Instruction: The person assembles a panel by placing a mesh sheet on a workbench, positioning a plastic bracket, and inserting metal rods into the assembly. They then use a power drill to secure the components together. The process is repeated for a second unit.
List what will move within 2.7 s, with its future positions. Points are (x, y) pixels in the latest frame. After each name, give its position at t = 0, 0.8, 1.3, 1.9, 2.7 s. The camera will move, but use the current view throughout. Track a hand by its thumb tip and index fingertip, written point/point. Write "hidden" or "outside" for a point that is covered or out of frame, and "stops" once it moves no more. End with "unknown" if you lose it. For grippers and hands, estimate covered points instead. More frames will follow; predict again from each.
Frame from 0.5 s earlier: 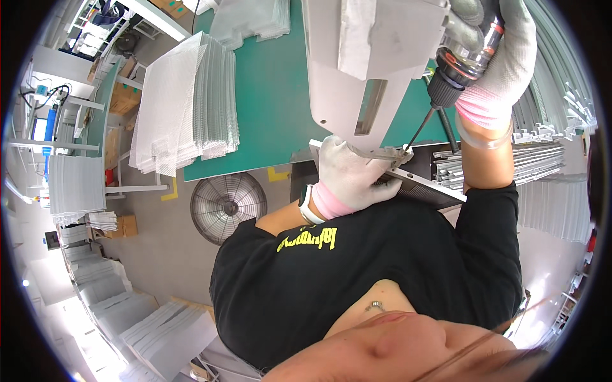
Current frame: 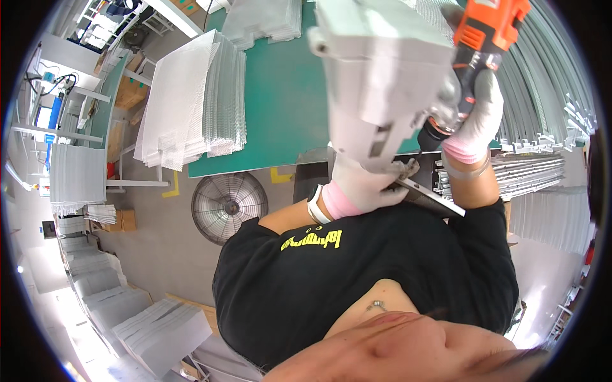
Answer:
metal-framed mesh panel: (419, 195) (417, 191) (349, 133) (351, 135) (363, 128)
orange and black power drill: (473, 57) (486, 31) hidden hidden hidden
black-handled mallet: (447, 126) (447, 126) (447, 126) (358, 75) hidden
grey plastic bracket: (381, 76) (392, 83) hidden hidden hidden
left hand: (398, 183)/(408, 165) (401, 188)/(403, 163) (335, 76)/(322, 47) (307, 193)/(314, 188) (283, 180)/(285, 165)
right hand: (485, 56)/(453, 34) (483, 49)/(465, 27) unknown

